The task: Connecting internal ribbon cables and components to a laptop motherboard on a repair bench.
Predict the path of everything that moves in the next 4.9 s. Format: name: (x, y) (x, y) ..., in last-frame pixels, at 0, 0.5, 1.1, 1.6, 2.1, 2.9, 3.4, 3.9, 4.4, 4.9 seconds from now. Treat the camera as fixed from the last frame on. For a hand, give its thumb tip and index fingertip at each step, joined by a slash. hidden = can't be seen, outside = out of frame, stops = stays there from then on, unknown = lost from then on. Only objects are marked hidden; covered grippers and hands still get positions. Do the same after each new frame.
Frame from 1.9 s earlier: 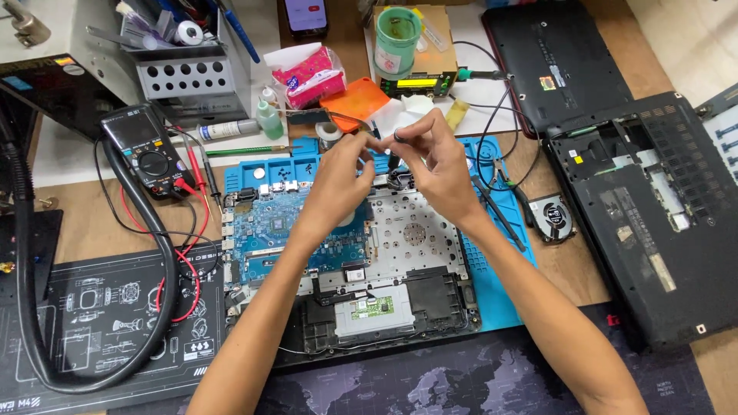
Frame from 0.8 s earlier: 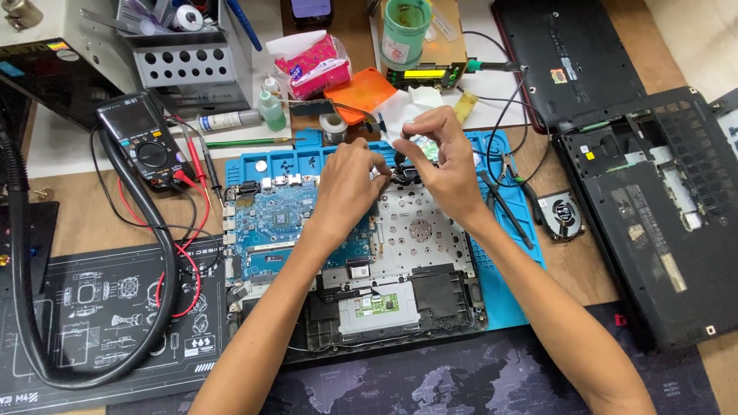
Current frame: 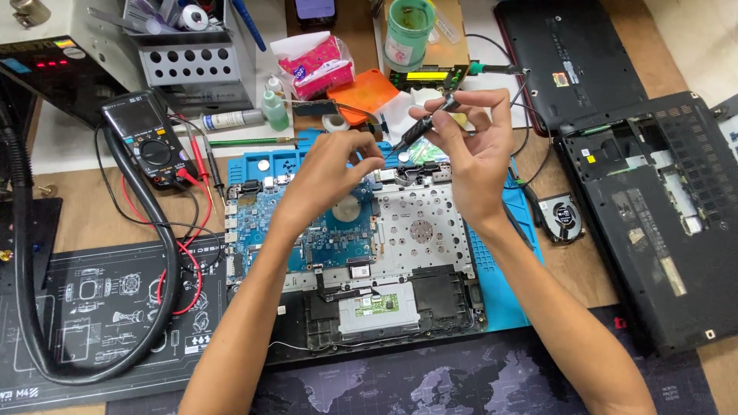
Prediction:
black precision screwdriver: (420, 128) (438, 123) (464, 120) (415, 175) (415, 174) (428, 162) (450, 137) (441, 143) (442, 143) (440, 155)
small metal connector with black cable: (389, 175) (389, 175) (389, 175) (387, 175) (389, 176) (387, 175) (349, 141) (365, 155) (360, 157) (392, 146)
left hand: (380, 162)/(383, 164) (330, 154)/(335, 152) (326, 153)/(330, 155) (379, 179)/(380, 169) (382, 178)/(380, 176) (382, 179)/(381, 173) (350, 143)/(351, 139) (359, 155)/(368, 153) (349, 163)/(355, 163) (382, 149)/(383, 148)
right hand: (439, 111)/(459, 96) (456, 102)/(474, 85) (465, 97)/(471, 77) (411, 184)/(406, 169) (406, 180)/(403, 170) (407, 168)/(411, 168) (421, 133)/(422, 139) (417, 140)/(416, 144) (419, 142)/(418, 142) (446, 157)/(423, 147)

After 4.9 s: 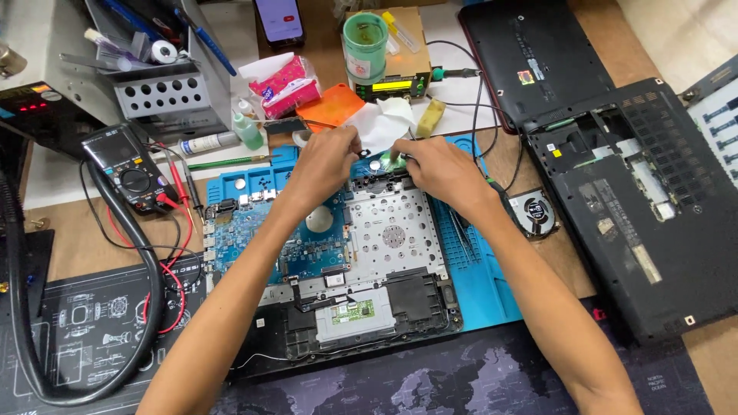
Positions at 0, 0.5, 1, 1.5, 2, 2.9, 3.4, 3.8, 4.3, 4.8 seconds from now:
black precision screwdriver: (408, 159) (434, 151) (417, 153) (365, 180) (259, 192) (267, 171) (285, 158) (280, 158) (262, 187) (261, 187)
small metal connector with black cable: (362, 153) (383, 159) (384, 160) hidden hidden hidden hidden hidden hidden hidden
left hand: (355, 157)/(354, 156) (380, 147)/(382, 149) (260, 178)/(262, 161) (197, 198)/(201, 184) (222, 228)/(230, 227) (226, 220)/(232, 221) (230, 221)/(230, 224) (228, 221)/(228, 224) stops
right hand: (414, 160)/(392, 152) (440, 159)/(433, 150) (415, 162)/(418, 150) (363, 190)/(366, 189) (250, 197)/(258, 209) (260, 181)/(266, 189) (280, 164)/(282, 170) (276, 166)/(277, 171) (260, 193)/(263, 200) (259, 195)/(260, 198)

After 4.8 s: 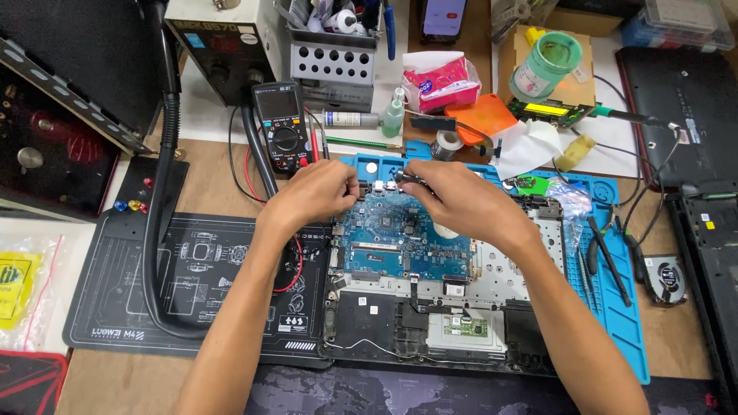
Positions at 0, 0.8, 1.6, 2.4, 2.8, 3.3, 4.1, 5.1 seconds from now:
black precision screwdriver: (414, 180) (408, 185) (408, 187) (416, 183) (420, 179) (424, 174) stops
left hand: (348, 202)/(347, 205) (348, 198)/(346, 198) (349, 197)/(347, 199) (351, 192)/(349, 197) (353, 191)/(348, 197) (353, 193)/(350, 194) (360, 175)/(356, 178) (350, 164)/(349, 166)
right hand: (413, 188)/(406, 190) (409, 193)/(400, 180) (408, 195)/(399, 176) (414, 189)/(405, 179) (418, 185)/(413, 186) (423, 182)/(417, 181) (427, 179)/(422, 184) (424, 184)/(418, 178)

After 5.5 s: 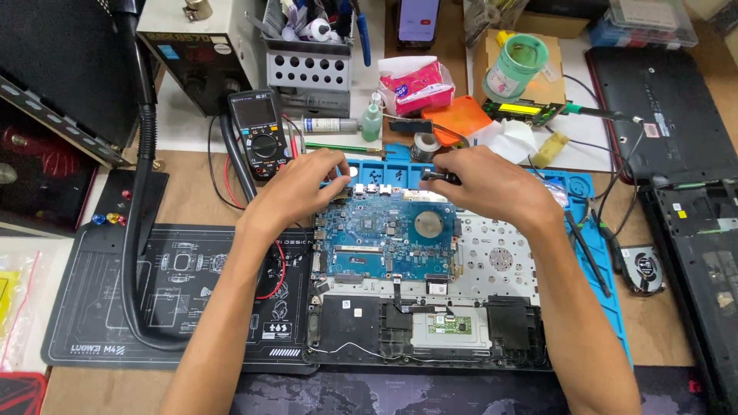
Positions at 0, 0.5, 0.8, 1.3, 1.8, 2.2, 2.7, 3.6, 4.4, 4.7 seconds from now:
black precision screwdriver: (439, 176) (459, 173) (463, 168) (504, 132) (556, 212) (554, 229) stops
black tweezers: (589, 257) (589, 257) (589, 257) (589, 257) (589, 257) (589, 257) (607, 247) (507, 245) stops
left hand: (344, 179)/(345, 181) (346, 179)/(350, 181) (347, 181)/(351, 182) (385, 186)/(398, 183) (468, 247)/(471, 249) (534, 265)/(531, 269) (568, 246)/(562, 252) (413, 286)/(418, 284) stops
right hand: (434, 186)/(439, 193) (460, 184)/(466, 184) (461, 179)/(465, 178) (481, 137)/(493, 157) (551, 214)/(550, 212) (557, 218)/(556, 218) (580, 237)/(585, 242) (479, 238)/(473, 230) (478, 244)/(473, 240) (477, 245)/(474, 241)

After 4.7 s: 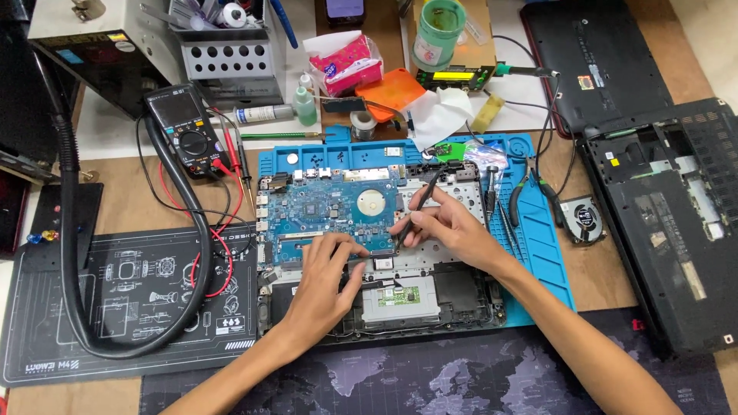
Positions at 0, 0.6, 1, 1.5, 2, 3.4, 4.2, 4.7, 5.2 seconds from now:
black tweezers: (419, 209) (419, 209) (418, 209) (418, 209) (421, 215) (428, 222) (386, 278) (384, 288) (389, 283)
left hand: (363, 265)/(366, 258) (363, 266)/(369, 258) (361, 265)/(368, 259) (362, 268)/(368, 260) (364, 268)/(372, 255) (350, 272)/(364, 273) (341, 260)/(342, 255) (342, 252)/(335, 259) (326, 268)/(332, 271)
right hand: (413, 216)/(411, 213) (411, 216)/(410, 214) (411, 217)/(411, 215) (409, 217)/(404, 216) (405, 228)/(411, 222) (411, 235)/(419, 231) (376, 270)/(374, 265) (372, 283)/(376, 281) (374, 276)/(382, 277)

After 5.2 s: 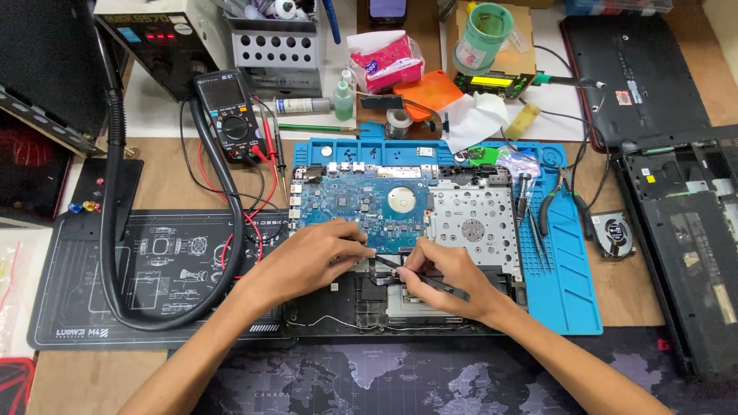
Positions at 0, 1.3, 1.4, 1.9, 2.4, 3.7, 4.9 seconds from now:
black tweezers: (423, 279) (422, 272) (421, 272) (431, 270) (430, 266) (349, 267) (344, 266)
left hand: (355, 261)/(360, 264) (350, 268)/(365, 263) (350, 268)/(366, 263) (340, 253)/(354, 252) (311, 229)/(320, 231) (290, 264)/(292, 261) (289, 263)/(291, 260)
right hand: (402, 273)/(409, 275) (403, 267)/(408, 273) (403, 268)/(408, 274) (406, 264)/(411, 266) (405, 261)/(407, 261) (329, 264)/(330, 262) (327, 264)/(327, 266)

